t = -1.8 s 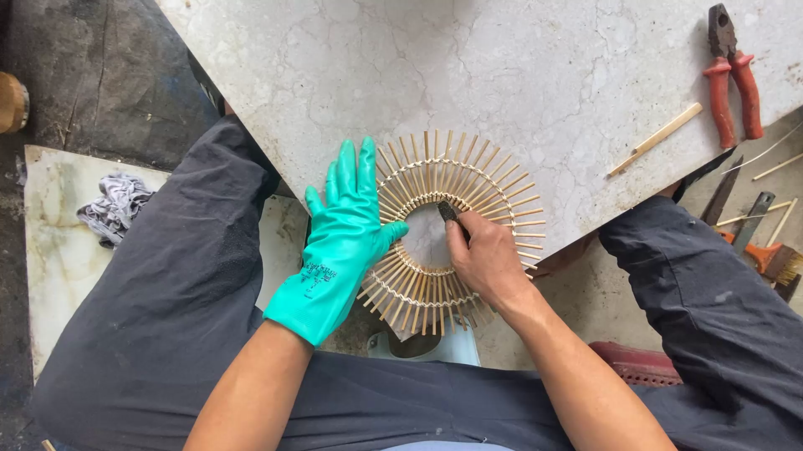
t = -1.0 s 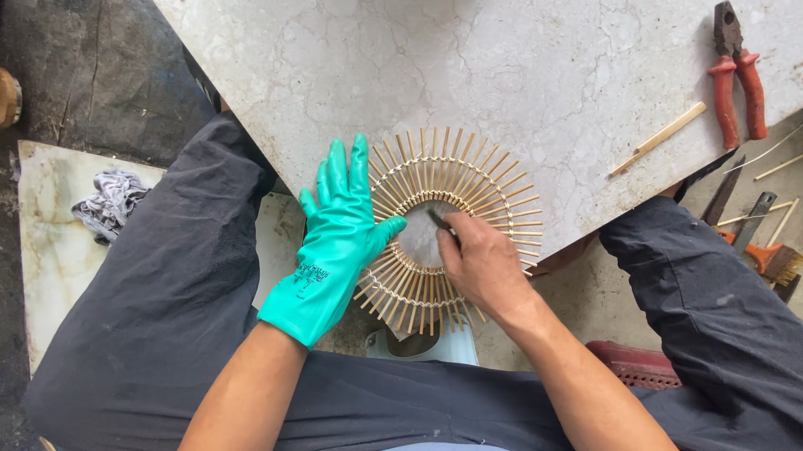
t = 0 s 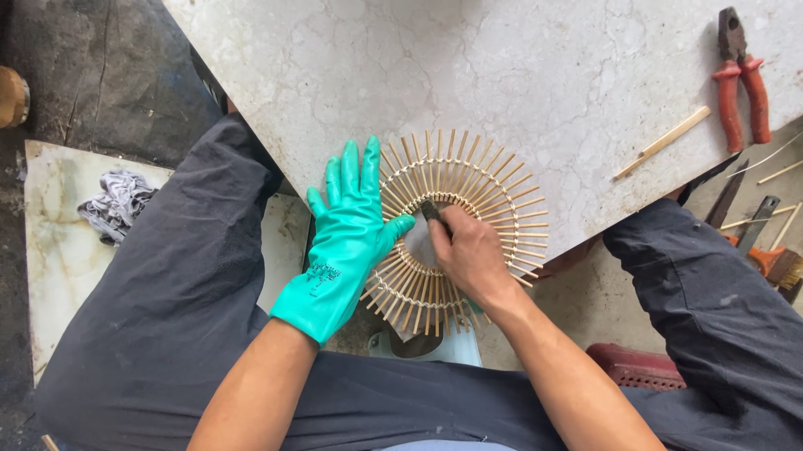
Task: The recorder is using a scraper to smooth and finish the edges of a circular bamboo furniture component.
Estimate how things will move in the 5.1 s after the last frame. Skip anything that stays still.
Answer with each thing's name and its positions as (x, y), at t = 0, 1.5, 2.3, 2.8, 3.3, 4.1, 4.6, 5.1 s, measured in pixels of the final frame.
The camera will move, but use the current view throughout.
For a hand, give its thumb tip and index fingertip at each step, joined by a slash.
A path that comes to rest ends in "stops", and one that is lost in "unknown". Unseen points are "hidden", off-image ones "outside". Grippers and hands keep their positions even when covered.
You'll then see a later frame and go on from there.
green-handled metal scraper: (443, 229) (442, 224) (465, 229) (452, 210) (436, 220) (443, 217) (444, 218) (458, 226)
left hand: (411, 225)/(368, 142) (411, 221)/(368, 140) (414, 225)/(363, 137) (410, 223)/(364, 138) (409, 221)/(372, 130) (413, 219)/(371, 129) (412, 219)/(368, 132) (407, 224)/(351, 141)
right hand: (432, 223)/(441, 229) (433, 219)/(443, 223) (460, 226)/(465, 225) (445, 205)/(450, 211) (428, 216)/(435, 217) (435, 213)/(445, 219) (435, 214)/(444, 221) (450, 224)/(458, 227)

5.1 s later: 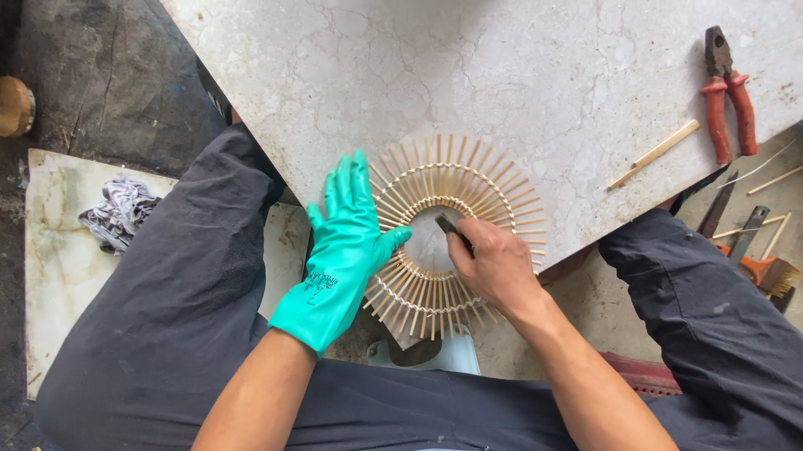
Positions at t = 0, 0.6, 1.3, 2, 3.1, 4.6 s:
green-handled metal scraper: (460, 239) (438, 239) (453, 258) (448, 234) (450, 248) (454, 229)
left hand: (409, 237)/(356, 155) (416, 239)/(369, 154) (413, 236)/(357, 152) (412, 241)/(364, 156) (411, 237)/(370, 154) (414, 235)/(371, 149)
right hand: (452, 238)/(460, 240) (428, 237)/(434, 233) (444, 259)/(449, 257) (436, 230)/(444, 235) (443, 248)/(453, 248) (443, 219)/(450, 226)

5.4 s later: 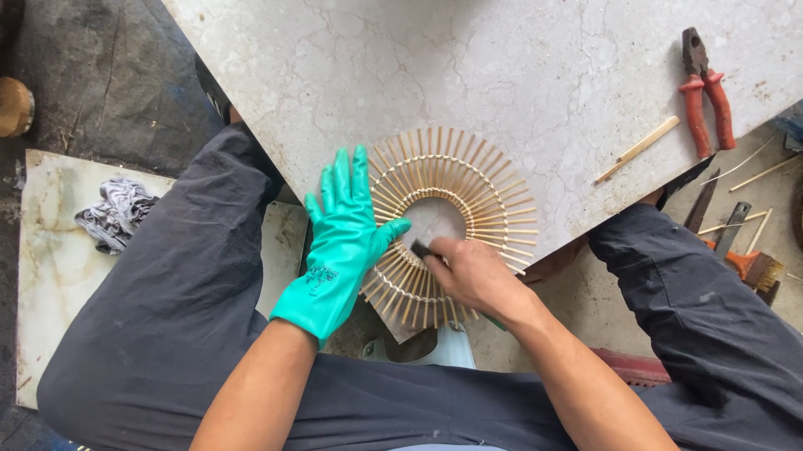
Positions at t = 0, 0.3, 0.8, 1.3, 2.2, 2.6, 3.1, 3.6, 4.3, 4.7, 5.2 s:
green-handled metal scraper: (438, 261) (446, 254) (436, 267) (445, 255) (457, 244) (451, 249) (458, 245) (461, 246) (455, 261) stops
left hand: (408, 229)/(356, 150) (400, 236)/(349, 158) (401, 235)/(373, 156) (399, 241)/(381, 167) (407, 243)/(395, 173) (409, 247)/(399, 180) (408, 244)/(395, 179) (411, 240)/(401, 177) (408, 248)/(403, 189) (409, 251)/(399, 194) (415, 258)/(410, 198)
right hand: (429, 260)/(436, 258) (440, 256)/(447, 257) (428, 268)/(436, 267) (440, 254)/(448, 254) (450, 245)/(457, 244) (443, 250)/(451, 250) (451, 244)/(459, 248) (455, 246)/(459, 245) (450, 263)/(457, 264) (453, 258)/(462, 260) (455, 261)/(464, 261)

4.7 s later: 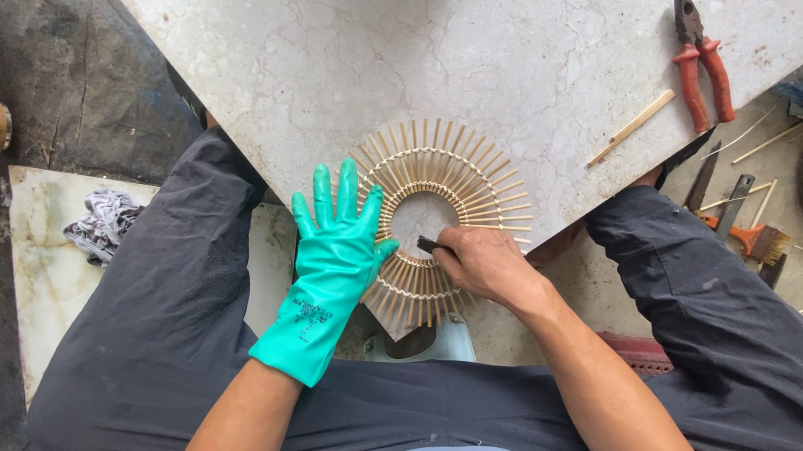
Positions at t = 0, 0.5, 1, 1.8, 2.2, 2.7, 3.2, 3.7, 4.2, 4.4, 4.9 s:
circular bamboo spoked frame: (425, 223) (430, 227) (440, 230) (442, 233) (440, 231) (437, 232) (430, 232) (428, 232) (429, 224) stops
green-handled metal scraper: (444, 252) (446, 255) (426, 239) (432, 232) (441, 225) (453, 237) (448, 249) (435, 233) (442, 262) (445, 260) (442, 220)
left hand: (393, 247)/(378, 189) (400, 253)/(390, 192) (404, 252)/(378, 178) (405, 257)/(379, 181) (405, 258)/(378, 182) (405, 258)/(374, 183) (400, 247)/(365, 173) (402, 247)/(363, 171) (399, 249)/(346, 189) (401, 246)/(379, 171) (399, 248)/(377, 176)
right hand: (437, 253)/(447, 254) (440, 256)/(449, 255) (419, 239)/(427, 237) (429, 225)/(436, 230) (435, 218)/(445, 226) (441, 226)/(452, 233) (436, 245)/(447, 249) (426, 224)/(434, 234) (431, 256)/(435, 252) (433, 258)/(439, 255) (431, 207)/(441, 215)

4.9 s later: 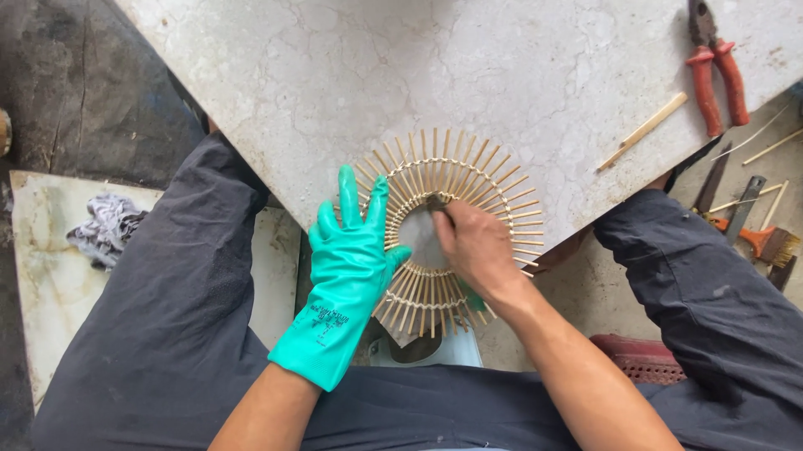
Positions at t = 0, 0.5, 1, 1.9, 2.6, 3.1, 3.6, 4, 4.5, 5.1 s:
green-handled metal scraper: (448, 228) (448, 232) (450, 242) (445, 259) (443, 231) (451, 227) (455, 224) (452, 251) (444, 221) (567, 196)
left hand: (405, 256)/(382, 183) (402, 256)/(378, 181) (401, 253)/(378, 170) (406, 245)/(389, 167) (402, 250)/(385, 171) (404, 251)/(383, 172) (403, 250)/(381, 172) (394, 234)/(355, 164) (402, 243)/(377, 169) (379, 240)/(352, 188)
right hand: (437, 214)/(447, 222) (437, 223)/(449, 232) (438, 237)/(449, 239) (434, 257)/(441, 257) (431, 221)/(442, 229) (439, 216)/(450, 223) (443, 212)/(455, 221) (439, 248)/(449, 250) (430, 212)/(439, 215) (556, 159)/(562, 168)

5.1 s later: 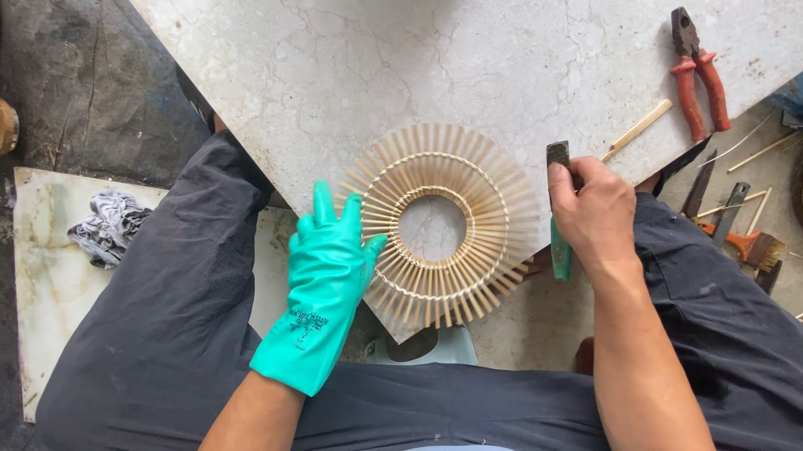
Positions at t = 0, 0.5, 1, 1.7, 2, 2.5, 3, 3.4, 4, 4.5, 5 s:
circular bamboo spoked frame: (433, 227) (429, 231) (428, 229) (545, 244) (458, 237) (431, 217) (427, 216) (430, 220) (429, 236) (425, 231) (421, 239)
green-handled metal scraper: (561, 207) (429, 258) (503, 231) (585, 187) stops
left hand: (380, 247)/(354, 195) (397, 253)/(366, 178) (394, 248)/(366, 178) (445, 302)/(455, 267) (391, 345)/(414, 321) (452, 269)/(457, 184) (449, 264)/(453, 179) (377, 225)/(335, 173) (350, 243)/(351, 228) (348, 243)/(345, 224) (349, 237)/(336, 213)
right hand: (551, 170)/(557, 179) (416, 255)/(426, 255) (496, 191)/(500, 200) (656, 178)/(568, 193) (561, 210)/(541, 205) (514, 212)/(506, 214) (517, 211)/(507, 213) (475, 210)/(491, 205) (467, 223)/(470, 210) (392, 280)/(396, 200) (401, 277)/(406, 197)

